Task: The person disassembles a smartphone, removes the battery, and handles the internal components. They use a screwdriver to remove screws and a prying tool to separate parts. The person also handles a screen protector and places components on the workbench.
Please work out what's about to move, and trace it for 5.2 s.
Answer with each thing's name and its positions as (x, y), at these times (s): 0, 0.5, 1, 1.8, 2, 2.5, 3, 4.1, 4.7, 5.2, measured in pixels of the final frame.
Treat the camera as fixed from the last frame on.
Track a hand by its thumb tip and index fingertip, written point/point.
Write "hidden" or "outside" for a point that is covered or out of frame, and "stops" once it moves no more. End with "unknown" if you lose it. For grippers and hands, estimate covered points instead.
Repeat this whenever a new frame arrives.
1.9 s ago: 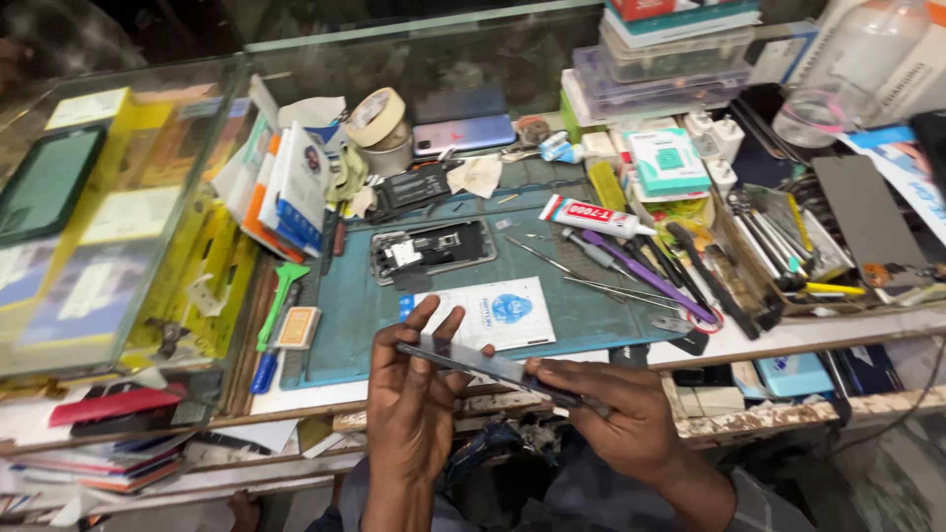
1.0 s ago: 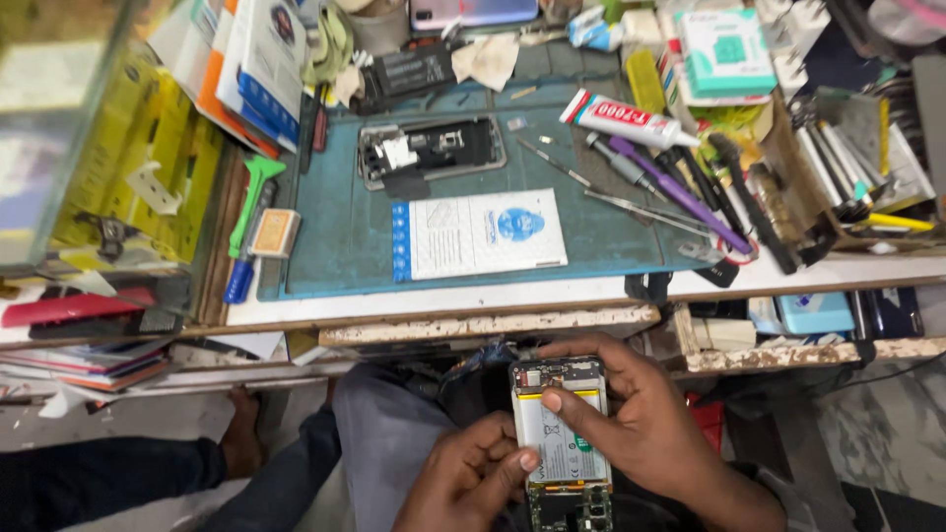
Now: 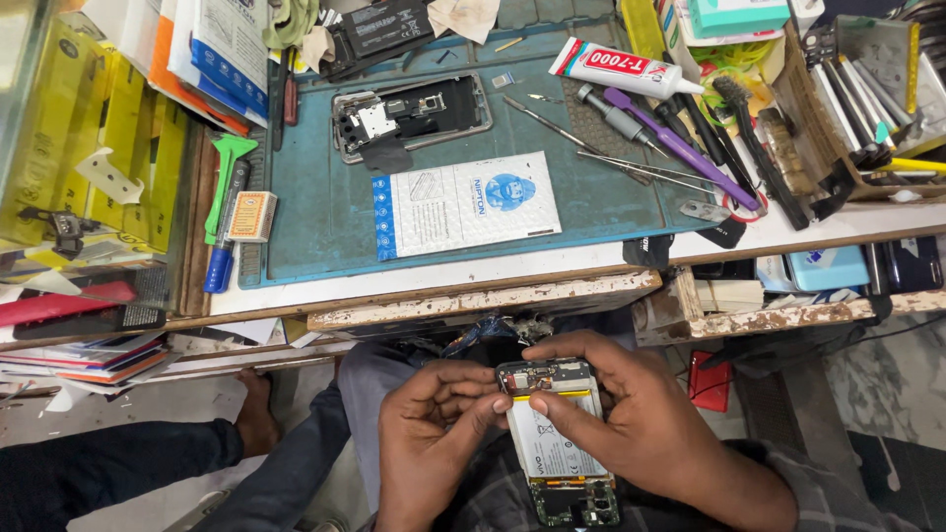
opened smartphone with exposed Vivo battery: (560, 442) (562, 452) (558, 472) (562, 477) (566, 471) (580, 450) (575, 449) (564, 443) (558, 435) (558, 433)
left hand: (497, 398)/(490, 377) (501, 414)/(486, 385) (499, 439)/(498, 408) (509, 442)/(495, 429) (515, 439)/(500, 424) (528, 429)/(525, 382) (516, 418)/(503, 377) (502, 390)/(497, 380) (525, 420)/(495, 357) (548, 425)/(546, 378)
right hand: (541, 405)/(529, 358) (537, 430)/(536, 372) (538, 454)/(531, 393) (548, 458)/(538, 405) (557, 454)/(544, 400) (573, 434)/(563, 378) (563, 432)/(560, 369) (547, 402)/(545, 353) (552, 401)/(545, 348) (558, 401)/(559, 347)

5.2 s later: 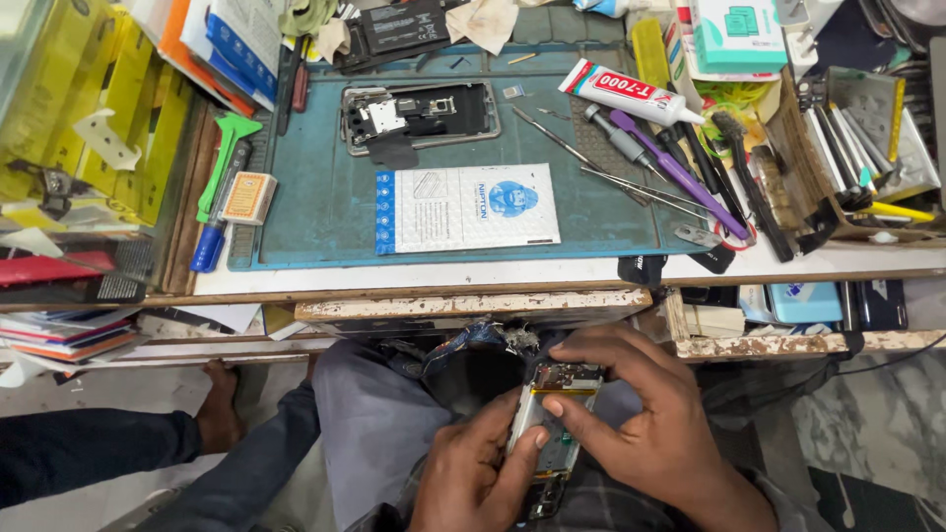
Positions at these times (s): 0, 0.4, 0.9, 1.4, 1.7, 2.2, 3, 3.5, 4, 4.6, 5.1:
opened smartphone with exposed Vivo battery: (550, 439) (550, 439) (549, 405) (504, 401) (470, 407) (498, 455) (513, 460) stops
left hand: (539, 431)/(538, 384) (543, 432)/(541, 389) (510, 408)/(508, 350) (447, 396)/(430, 292) (410, 398)/(460, 322) (506, 474)/(519, 379) (520, 471)/(522, 379) (519, 465)/(524, 379) (522, 464)/(527, 386) (520, 465)/(523, 383) (528, 471)/(527, 386)
right hand: (552, 406)/(559, 353) (546, 395)/(555, 353) (599, 380)/(594, 328) (567, 455)/(604, 434) (529, 505)/(526, 467) (504, 437)/(514, 391) (517, 433)/(535, 398) (514, 426)/(521, 390) (515, 432)/(516, 394) (511, 431)/(504, 387) (522, 430)/(504, 387)

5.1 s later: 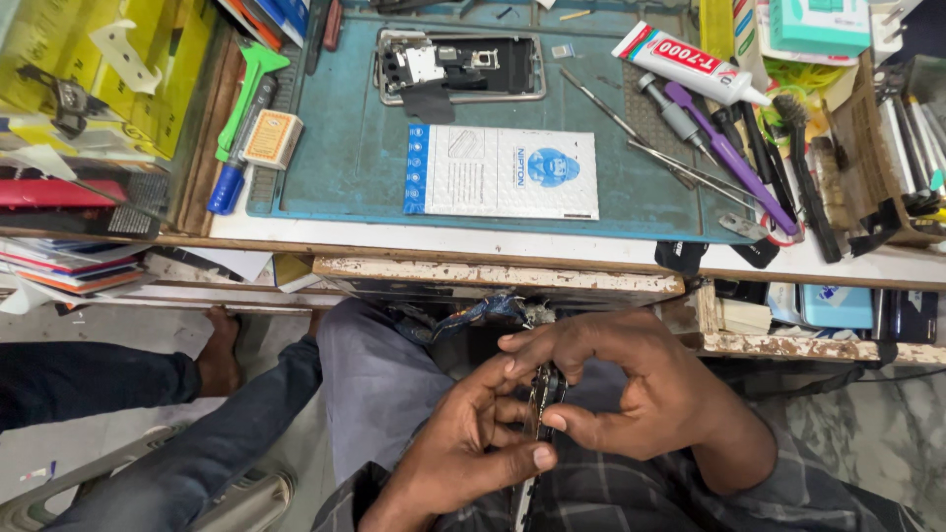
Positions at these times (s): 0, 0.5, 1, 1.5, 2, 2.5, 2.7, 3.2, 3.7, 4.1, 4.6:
opened smartphone with exposed Vivo battery: (534, 446) (531, 429) (522, 365) (551, 316) (556, 309) (557, 303) (557, 303) (565, 305) (573, 302) (589, 303) (597, 303)
left hand: (549, 455)/(551, 367) (553, 452)/(537, 341) (537, 363)/(504, 264) (577, 317)/(532, 212) (578, 303)/(536, 207) (588, 297)/(547, 203) (591, 295)/(549, 199) (598, 308)/(559, 205) (615, 323)/(569, 201) (635, 339)/(593, 204) (637, 329)/(602, 205)
right hand: (552, 413)/(538, 366) (551, 415)/(565, 358) (557, 421)/(548, 358) (579, 374)/(569, 287) (585, 352)/(576, 281) (586, 359)/(577, 278) (588, 359)/(578, 276) (593, 356)/(576, 273) (598, 355)/(581, 272) (607, 364)/(594, 282) (614, 359)/(595, 283)

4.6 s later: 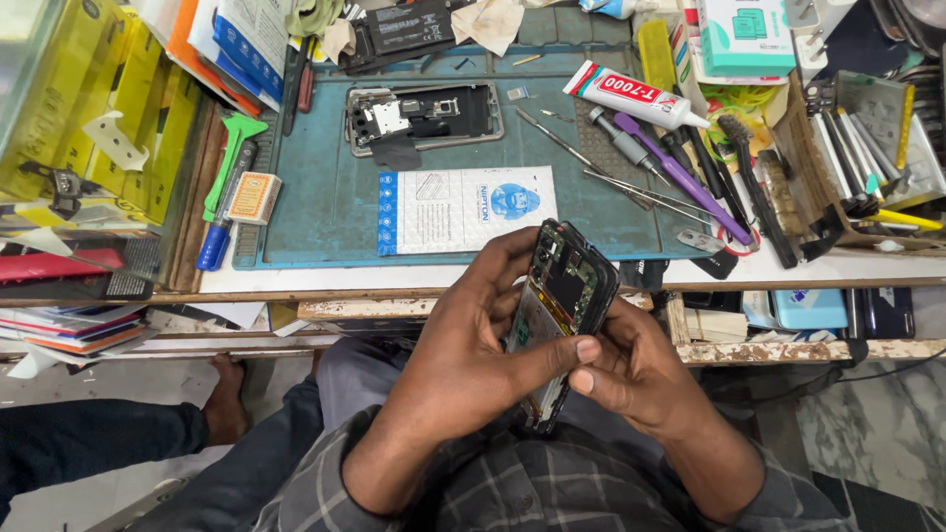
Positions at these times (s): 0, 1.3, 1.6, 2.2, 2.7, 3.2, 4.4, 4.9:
opened smartphone with exposed Vivo battery: (559, 325) (563, 320) (568, 316) (601, 239) (604, 181) (610, 174) (554, 200) (592, 181)
left hand: (587, 350)/(550, 235) (578, 332)/(554, 234) (588, 321)/(562, 233) (635, 237)/(584, 149) (524, 238)/(522, 225) (555, 300)/(532, 232) (577, 176)/(559, 101) (556, 243)/(532, 144)
right hand: (581, 378)/(563, 304) (581, 361)/(562, 296) (586, 351)/(569, 290) (620, 288)/(599, 228) (628, 214)/(586, 158) (655, 213)/(595, 138) (568, 243)/(554, 192) (613, 207)/(572, 170)

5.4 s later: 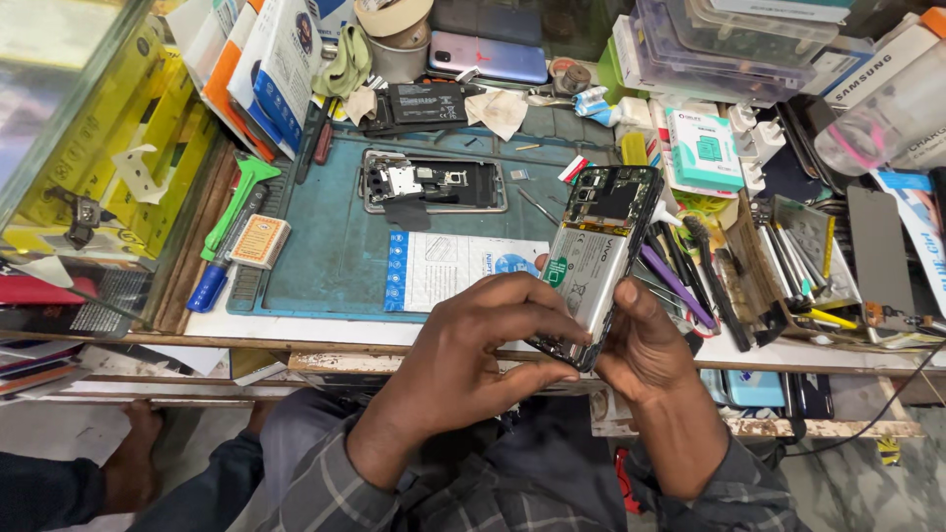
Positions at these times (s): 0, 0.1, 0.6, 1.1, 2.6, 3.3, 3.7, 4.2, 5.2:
opened smartphone with exposed Vivo battery: (591, 266) (591, 269) (592, 269) (592, 270) (520, 430) (441, 399) (446, 396) (456, 399) (442, 403)
left hand: (566, 383)/(577, 334) (567, 381)/(575, 336) (564, 381)/(570, 344) (566, 381)/(569, 347) (443, 446)/(549, 333) (385, 436)/(450, 312) (406, 443)/(454, 314) (433, 456)/(466, 324) (417, 457)/(448, 327)
right hand: (628, 287)/(568, 251) (626, 290)/(567, 254) (626, 291)/(567, 258) (623, 291)/(566, 259) (531, 382)/(439, 396) (554, 425)/(515, 412) (554, 422)/(519, 403) stops

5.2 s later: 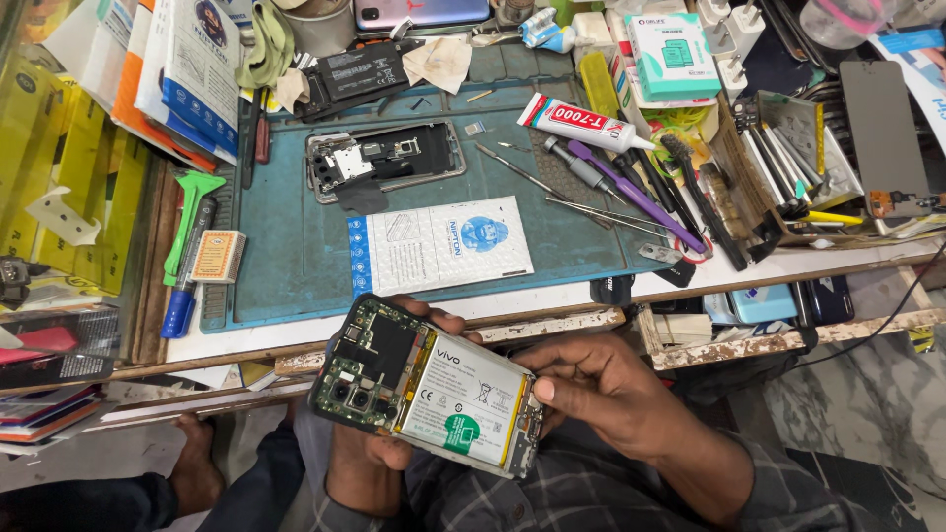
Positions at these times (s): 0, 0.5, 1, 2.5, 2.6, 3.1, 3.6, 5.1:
opened smartphone with exposed Vivo battery: (429, 387) (429, 385) (434, 382) (530, 355) (536, 372) (521, 387) (497, 358) (481, 324)
left hand: (395, 455)/(421, 309) (395, 454)/(417, 305) (402, 446)/(421, 302) (532, 393)/(483, 282) (526, 382)/(491, 277) (494, 339)/(498, 297) (442, 298)/(446, 275) (447, 371)/(413, 209)
right hand: (546, 385)/(514, 369) (549, 379)/(514, 367) (549, 376)/(515, 358) (584, 423)/(528, 350) (596, 419)/(528, 362) (592, 419)/(508, 394) (561, 424)/(509, 375) (580, 326)/(530, 303)

